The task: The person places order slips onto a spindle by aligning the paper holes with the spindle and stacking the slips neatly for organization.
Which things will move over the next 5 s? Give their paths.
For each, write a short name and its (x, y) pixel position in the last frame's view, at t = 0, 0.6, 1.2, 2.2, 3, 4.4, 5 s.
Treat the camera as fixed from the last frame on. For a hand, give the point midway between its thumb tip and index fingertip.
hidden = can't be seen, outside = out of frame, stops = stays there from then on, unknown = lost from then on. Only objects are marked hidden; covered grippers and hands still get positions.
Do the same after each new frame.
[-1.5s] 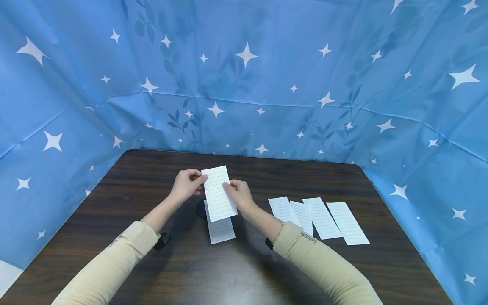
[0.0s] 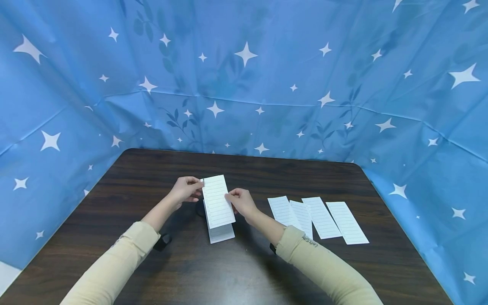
white lined order slip: (218, 202) (219, 209) (219, 214) (220, 217) stops
left hand: (206, 185) (207, 190) (207, 197) (206, 202) stops
right hand: (229, 197) (230, 205) (230, 211) (231, 215) (233, 215) (237, 210) (252, 206)

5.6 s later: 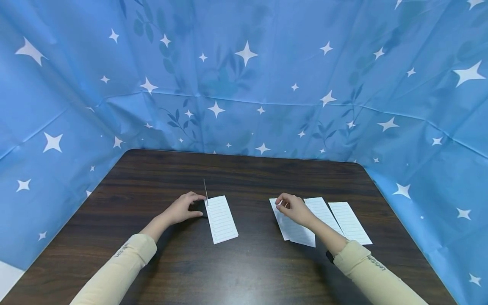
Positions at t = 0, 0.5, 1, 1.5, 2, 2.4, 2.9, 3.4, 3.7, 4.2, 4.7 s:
white lined order slip: (284, 221) (284, 221) (284, 221) (282, 219) (284, 219) (284, 217) (285, 218) (289, 213) (287, 212) (284, 210) (283, 214)
right hand: (281, 206) (290, 208) (291, 214) (290, 216) (289, 216) (288, 209) (287, 206) (287, 201) (287, 197) (287, 197) (286, 202)

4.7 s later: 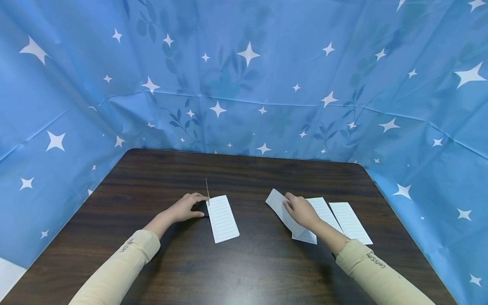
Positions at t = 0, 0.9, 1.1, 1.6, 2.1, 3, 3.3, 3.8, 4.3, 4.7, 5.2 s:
white lined order slip: (286, 213) (260, 204) (255, 201) (244, 198) (233, 195) (221, 192) (221, 192) (221, 192) (222, 192) (222, 193) (222, 198)
left hand: (209, 207) (209, 207) (209, 207) (207, 204) (206, 199) (205, 174) (208, 177) (210, 177) (209, 177) (209, 178) (209, 184)
right hand: (287, 202) (264, 195) (261, 193) (249, 190) (237, 187) (227, 184) (226, 184) (227, 184) (227, 185) (227, 188) (231, 192)

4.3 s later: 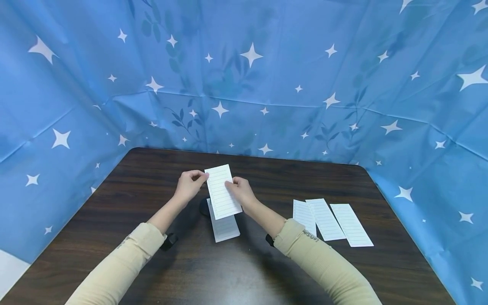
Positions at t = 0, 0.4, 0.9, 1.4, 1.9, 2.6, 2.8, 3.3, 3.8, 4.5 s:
white lined order slip: (223, 191) (223, 193) (224, 198) (222, 204) (223, 209) (224, 214) stops
left hand: (211, 176) (211, 178) (211, 184) (210, 189) (210, 193) (210, 200) stops
right hand: (229, 184) (229, 187) (232, 192) (233, 197) (234, 203) (233, 209) stops

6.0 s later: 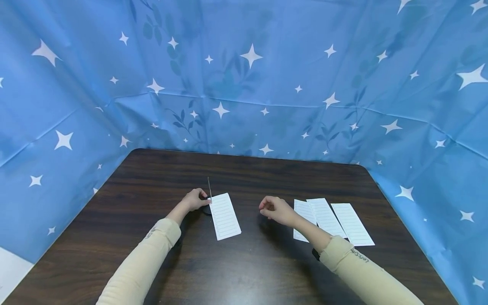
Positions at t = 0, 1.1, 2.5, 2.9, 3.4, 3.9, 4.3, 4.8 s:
white lined order slip: (305, 213) (305, 213) (300, 214) (292, 211) (298, 216) (290, 209) (284, 203) (276, 205)
right hand: (265, 212) (303, 219) (305, 217) (298, 208) (301, 198) (298, 204) (295, 197) (286, 198)

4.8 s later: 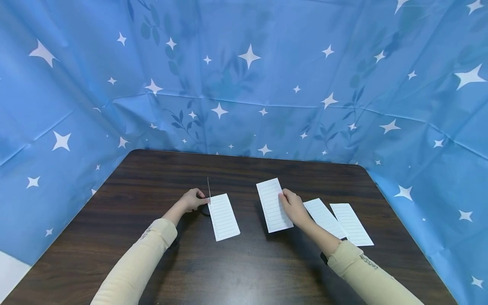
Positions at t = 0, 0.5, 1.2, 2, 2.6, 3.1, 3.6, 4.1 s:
white lined order slip: (274, 205) (264, 203) (251, 202) (233, 194) (225, 191) stops
left hand: (209, 200) (206, 201) (203, 203) (206, 191) (206, 176) (207, 173) (211, 176) (210, 176)
right hand: (285, 199) (274, 197) (260, 196) (240, 187) (233, 185) (229, 182) stops

